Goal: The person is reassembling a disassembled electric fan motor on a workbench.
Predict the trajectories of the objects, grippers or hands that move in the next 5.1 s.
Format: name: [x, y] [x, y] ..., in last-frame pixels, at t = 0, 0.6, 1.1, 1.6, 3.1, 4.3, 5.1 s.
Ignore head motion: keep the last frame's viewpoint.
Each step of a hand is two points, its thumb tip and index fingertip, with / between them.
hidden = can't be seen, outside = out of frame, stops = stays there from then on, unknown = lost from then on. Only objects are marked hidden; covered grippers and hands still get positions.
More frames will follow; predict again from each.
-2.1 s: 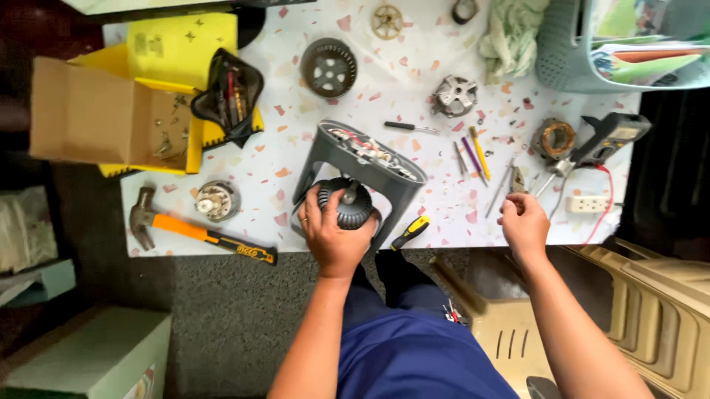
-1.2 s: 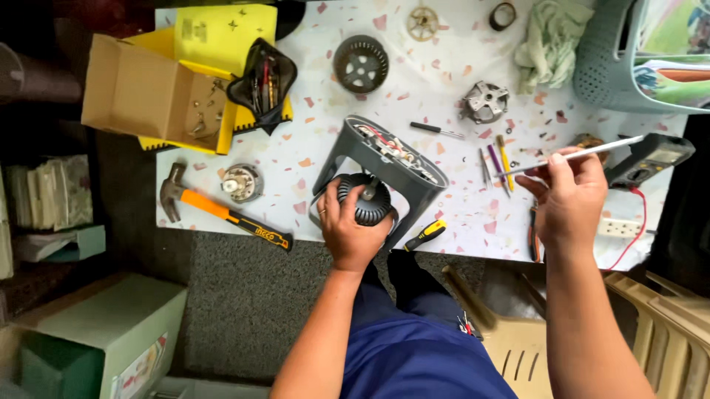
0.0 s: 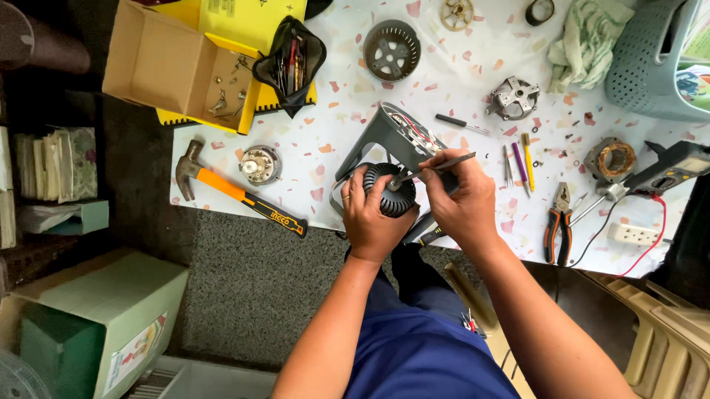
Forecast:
gray fan housing with impeller: [394, 170] [390, 169] [394, 170] [396, 170] [406, 186] [411, 194] [409, 197]
thin metal wrench: [437, 167] [437, 163] [424, 152] [431, 156] [454, 183] [441, 196] [437, 199]
left hand: [413, 196]/[390, 176] [412, 200]/[390, 177] [412, 203]/[393, 177] [413, 205]/[395, 180] [400, 220]/[405, 185] [401, 225]/[396, 173] [402, 223]/[397, 175]
right hand: [425, 170]/[429, 167] [426, 165]/[433, 163] [416, 159]/[423, 155] [410, 161]/[423, 151] [478, 173]/[475, 170] [469, 197]/[465, 196] [463, 196]/[464, 199]

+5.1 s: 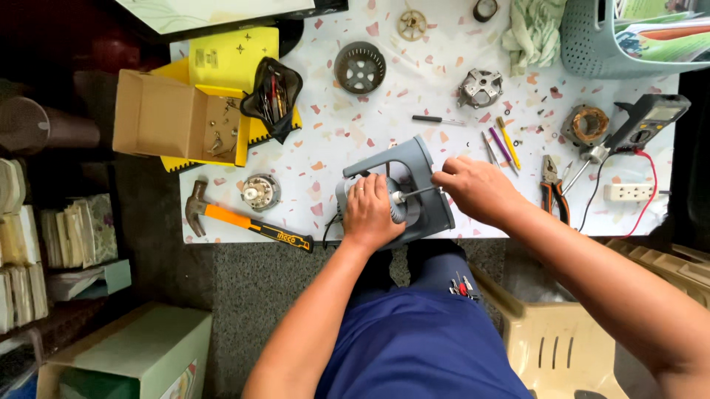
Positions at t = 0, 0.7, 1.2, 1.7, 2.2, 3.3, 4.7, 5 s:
thin metal wrench: [424, 190] [423, 196] [419, 199] [429, 195] [445, 269] [489, 299] [542, 142] [534, 137]
yellow and black screwdriver: hidden hidden hidden hidden hidden [498, 276] [540, 87] [540, 87]
left hand: [397, 219]/[382, 174] [397, 225]/[386, 179] [398, 227]/[398, 197] [399, 231]/[399, 199] [402, 234]/[405, 199] [403, 234]/[402, 197] stops
right hand: [446, 182]/[448, 185] [445, 189]/[446, 193] [439, 191]/[438, 197] [447, 197]/[448, 200] [453, 270]/[445, 261] [502, 308]/[481, 295] [547, 154]/[552, 154] [538, 150]/[541, 150]

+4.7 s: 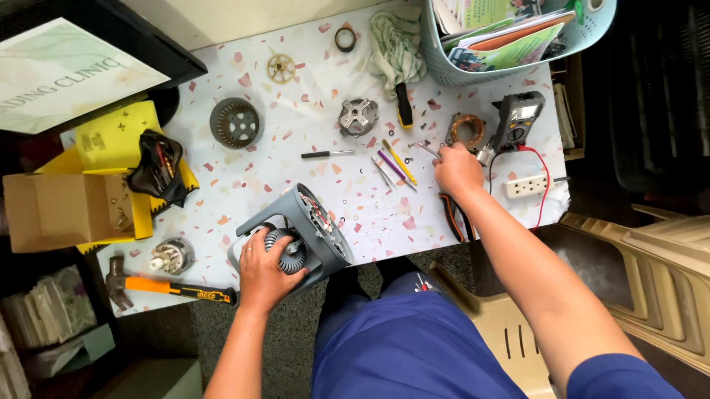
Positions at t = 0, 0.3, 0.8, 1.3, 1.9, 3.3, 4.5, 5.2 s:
thin metal wrench: [430, 151] [426, 146] [317, 208] [284, 220] [305, 228] [310, 237] [303, 247] [304, 247]
left hand: [305, 272]/[290, 239] [301, 277]/[285, 236] [284, 237]/[281, 229] [275, 231]/[277, 230] [280, 228]/[277, 221] [285, 239]/[285, 227] [297, 279]/[291, 240] [300, 252]/[291, 245]
right hand: [437, 162]/[443, 160] [431, 159]/[436, 157] [311, 229]/[310, 224] [278, 235]/[271, 225] [333, 230]/[312, 225] [330, 238]/[325, 237] [319, 243]/[321, 248] [323, 245]/[324, 249]

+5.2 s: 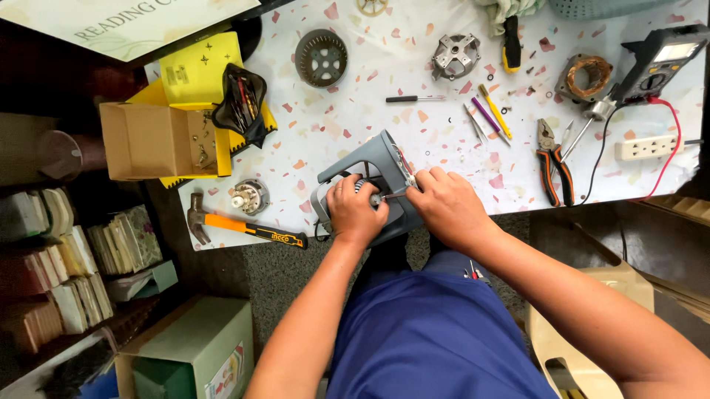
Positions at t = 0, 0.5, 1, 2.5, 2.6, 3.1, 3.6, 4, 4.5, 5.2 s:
left hand: [381, 203]/[374, 195] [380, 205]/[374, 194] [380, 206]/[374, 194] [385, 220]/[374, 194] stops
right hand: [420, 194]/[421, 199] [419, 194]/[418, 197] [416, 196]/[416, 200] [422, 195]/[417, 197] [424, 195]/[420, 198] [423, 192]/[421, 196] [416, 189]/[413, 192] stops

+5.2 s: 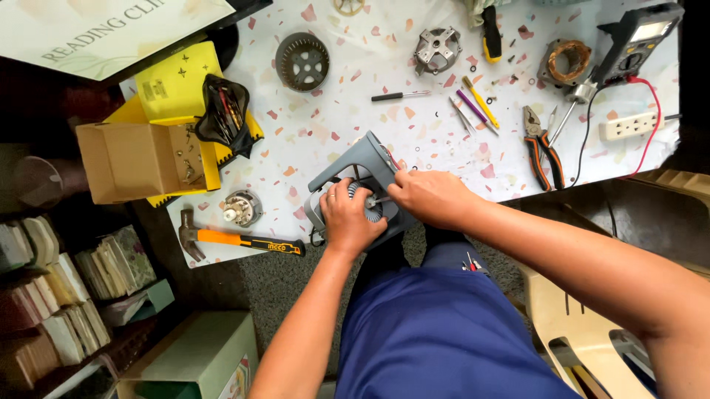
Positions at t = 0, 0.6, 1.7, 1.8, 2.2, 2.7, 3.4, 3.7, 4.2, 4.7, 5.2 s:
gray fan housing with impeller: [362, 191] [365, 192] [380, 190] [377, 189] [373, 193] [370, 188] [362, 193] [359, 193] [363, 190] stops
thin metal wrench: [387, 198] [392, 192] [522, 58] [518, 43] [522, 24] [484, 119] [381, 178] [392, 181] [374, 199] [374, 192] [371, 192]
left hand: [380, 218]/[368, 196] [384, 220]/[369, 195] [375, 208]/[359, 188] [372, 214]/[354, 194] [365, 230]/[349, 214] [368, 221]/[349, 203] [373, 235]/[343, 187] [373, 236]/[351, 186] [376, 233]/[367, 191] [375, 233]/[362, 183] [375, 235]/[360, 183]
right hand: [411, 188]/[406, 191] [416, 191]/[409, 189] [517, 66]/[516, 70] [511, 49]/[513, 56] [503, 40]/[501, 44] [461, 120]/[457, 117] [383, 180]/[378, 179] [378, 181]/[374, 183] [379, 200]/[372, 193] [382, 197]/[374, 187] [385, 195]/[377, 188]

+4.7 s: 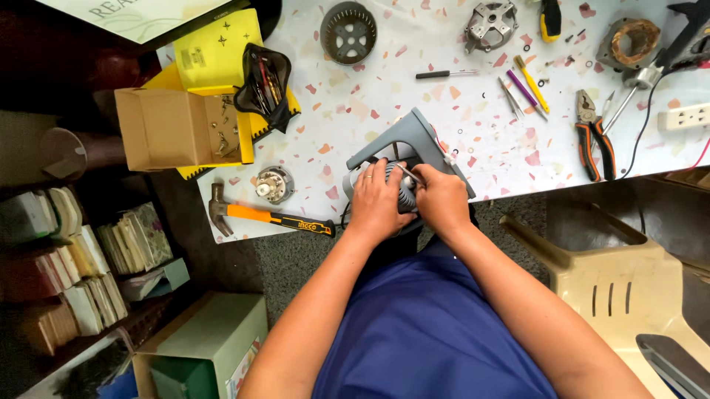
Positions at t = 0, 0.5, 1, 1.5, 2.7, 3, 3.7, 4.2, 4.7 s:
thin metal wrench: [413, 175] [409, 176] [410, 174] [419, 170] [442, 201] [428, 183] [431, 173] [428, 172] [422, 171]
left hand: [411, 218]/[402, 165] [410, 220]/[400, 164] [412, 219]/[400, 166] [411, 219]/[399, 164] [410, 174]/[411, 173] [410, 174]/[410, 173] [412, 176]/[411, 174] [409, 177]/[409, 174] [415, 195]/[407, 178]
right hand: [421, 181]/[413, 170] [424, 179]/[416, 171] [421, 178]/[417, 169] [419, 175]/[413, 170] [423, 192]/[416, 173] [431, 197]/[421, 176] [455, 172]/[450, 178] [450, 163]/[448, 172] [447, 156]/[443, 164]

